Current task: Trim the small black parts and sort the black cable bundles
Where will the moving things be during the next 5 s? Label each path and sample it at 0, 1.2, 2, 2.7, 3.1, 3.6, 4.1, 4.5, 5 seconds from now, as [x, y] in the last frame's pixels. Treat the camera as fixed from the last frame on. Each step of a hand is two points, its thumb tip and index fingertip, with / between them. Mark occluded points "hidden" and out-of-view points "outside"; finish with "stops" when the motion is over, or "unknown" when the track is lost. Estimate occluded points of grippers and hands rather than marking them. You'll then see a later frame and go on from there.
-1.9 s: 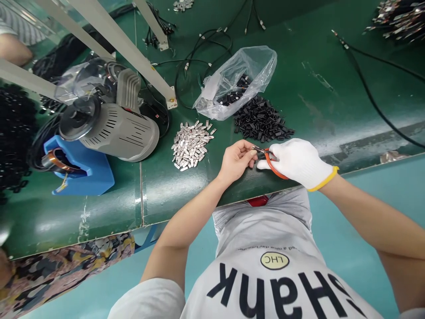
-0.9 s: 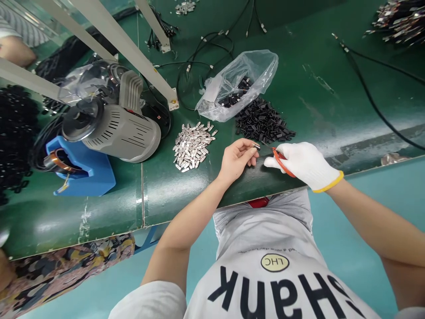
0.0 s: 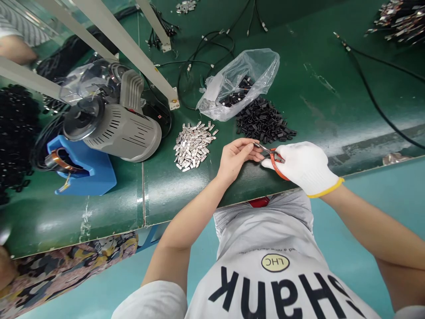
red-handled scissors: [274, 159] [274, 158] [277, 157] [276, 160] [275, 162] [275, 162] [276, 164] [281, 165] [274, 164]
small black-sleeved metal connector: [257, 145] [257, 145] [256, 145] [259, 150] [259, 152] [259, 153] [261, 153] [259, 149] [257, 150]
left hand: [256, 143]/[259, 143] [259, 148]/[253, 146] [256, 148]/[254, 146] [260, 151]/[257, 149] [261, 151]/[256, 150] [261, 151]/[255, 151] [259, 153]/[257, 154] [259, 150]/[257, 150] [258, 147]/[253, 159]
right hand: [268, 161]/[285, 161] [267, 159]/[286, 160] [270, 160]/[289, 158] [271, 163]/[288, 157] [271, 163]/[288, 159] [269, 164]/[288, 161] [271, 165]/[289, 167] [268, 166]/[282, 177] [270, 163]/[285, 163]

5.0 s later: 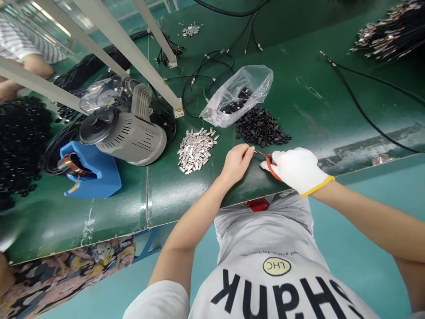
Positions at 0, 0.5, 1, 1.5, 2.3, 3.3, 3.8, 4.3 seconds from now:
red-handled scissors: [270, 164] [266, 163] [266, 161] [265, 156] [270, 160] [273, 160] [275, 159] [271, 160]
left hand: [256, 148]/[252, 160] [250, 145]/[251, 156] [250, 148]/[250, 157] [249, 147]/[248, 158] [250, 147]/[249, 158] [252, 151]/[252, 155] [251, 142]/[250, 149] [253, 148]/[253, 141]
right hand: [266, 163]/[281, 163] [261, 163]/[276, 166] [263, 161]/[278, 158] [261, 157]/[277, 153] [260, 161]/[278, 163] [261, 153]/[272, 168] [262, 151]/[271, 166] [258, 155]/[266, 170]

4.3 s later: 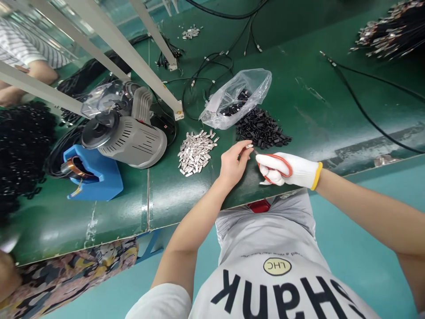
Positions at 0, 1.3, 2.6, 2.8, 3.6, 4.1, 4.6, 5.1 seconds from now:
red-handled scissors: [270, 163] [267, 161] [263, 164] [263, 164] [259, 157] [269, 145] [278, 149] [318, 132]
small black-sleeved metal connector: [250, 146] [241, 143] [247, 145] [246, 145] [242, 144] [239, 139] [223, 108] hidden
left hand: [252, 151]/[252, 143] [244, 145]/[241, 145] [247, 151]/[246, 148] [247, 149]/[244, 145] [241, 144]/[236, 147] [238, 140]/[236, 141] [220, 110]/[216, 112] [244, 165]/[241, 166]
right hand: [257, 159]/[266, 174] [256, 158]/[263, 175] [251, 165]/[269, 174] [251, 166]/[265, 173] [260, 138]/[264, 158] [272, 128]/[264, 151] [279, 134]/[271, 157] [298, 130]/[286, 147]

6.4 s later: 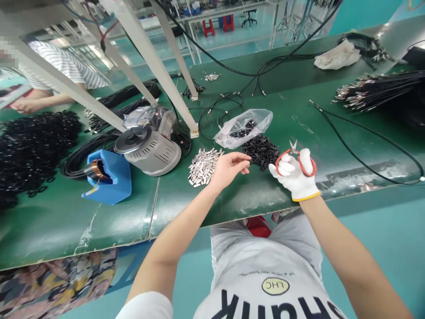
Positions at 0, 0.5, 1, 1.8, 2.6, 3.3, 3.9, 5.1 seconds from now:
red-handled scissors: [295, 158] [269, 179] stops
small black-sleeved metal connector: [251, 159] [250, 168] [256, 171] [254, 171] [255, 171] stops
left hand: [251, 164]/[251, 160] [251, 167]/[249, 167] [256, 170]/[254, 170] [254, 169]/[251, 171] [254, 168]/[252, 171] [254, 168]/[252, 172] [255, 168]/[253, 172] [256, 169]/[255, 175]
right hand: [302, 151]/[292, 162] [263, 178]/[272, 180] [265, 184]/[277, 180] [263, 185]/[274, 179] [266, 182]/[277, 181] [261, 182]/[274, 181] stops

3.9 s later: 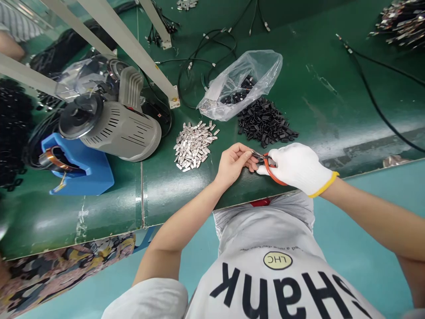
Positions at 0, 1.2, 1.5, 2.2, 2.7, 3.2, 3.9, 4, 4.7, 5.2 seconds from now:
red-handled scissors: [268, 164] [270, 165] [271, 164] [274, 164] [273, 164] [279, 167] [287, 166] [284, 166] [274, 168] [278, 168]
right hand: [261, 168]/[280, 163] [261, 169]/[280, 163] [261, 168]/[280, 163] [268, 170]/[285, 166] [267, 169]/[285, 166] [267, 171]/[287, 170] [272, 175]/[287, 185] [268, 175]/[284, 183] [263, 173]/[282, 167] [264, 173]/[285, 173]

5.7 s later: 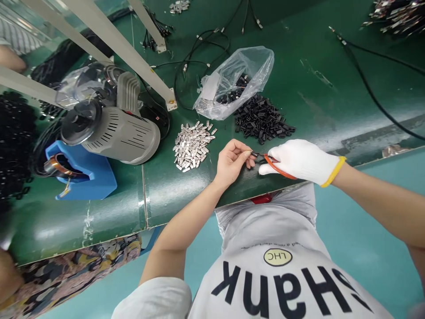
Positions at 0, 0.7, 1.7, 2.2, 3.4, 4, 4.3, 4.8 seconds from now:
left hand: [252, 151]/[248, 152] [248, 145]/[248, 155] [250, 146]/[250, 160] [250, 147]/[249, 161] [250, 149]/[247, 163] [251, 151]/[245, 163] stops
right hand: [259, 169]/[282, 167] [265, 162]/[282, 155] [265, 164]/[283, 156] [265, 163]/[282, 157] [265, 165]/[283, 155] [265, 165]/[283, 158] [268, 166]/[284, 158] [270, 162]/[288, 154]

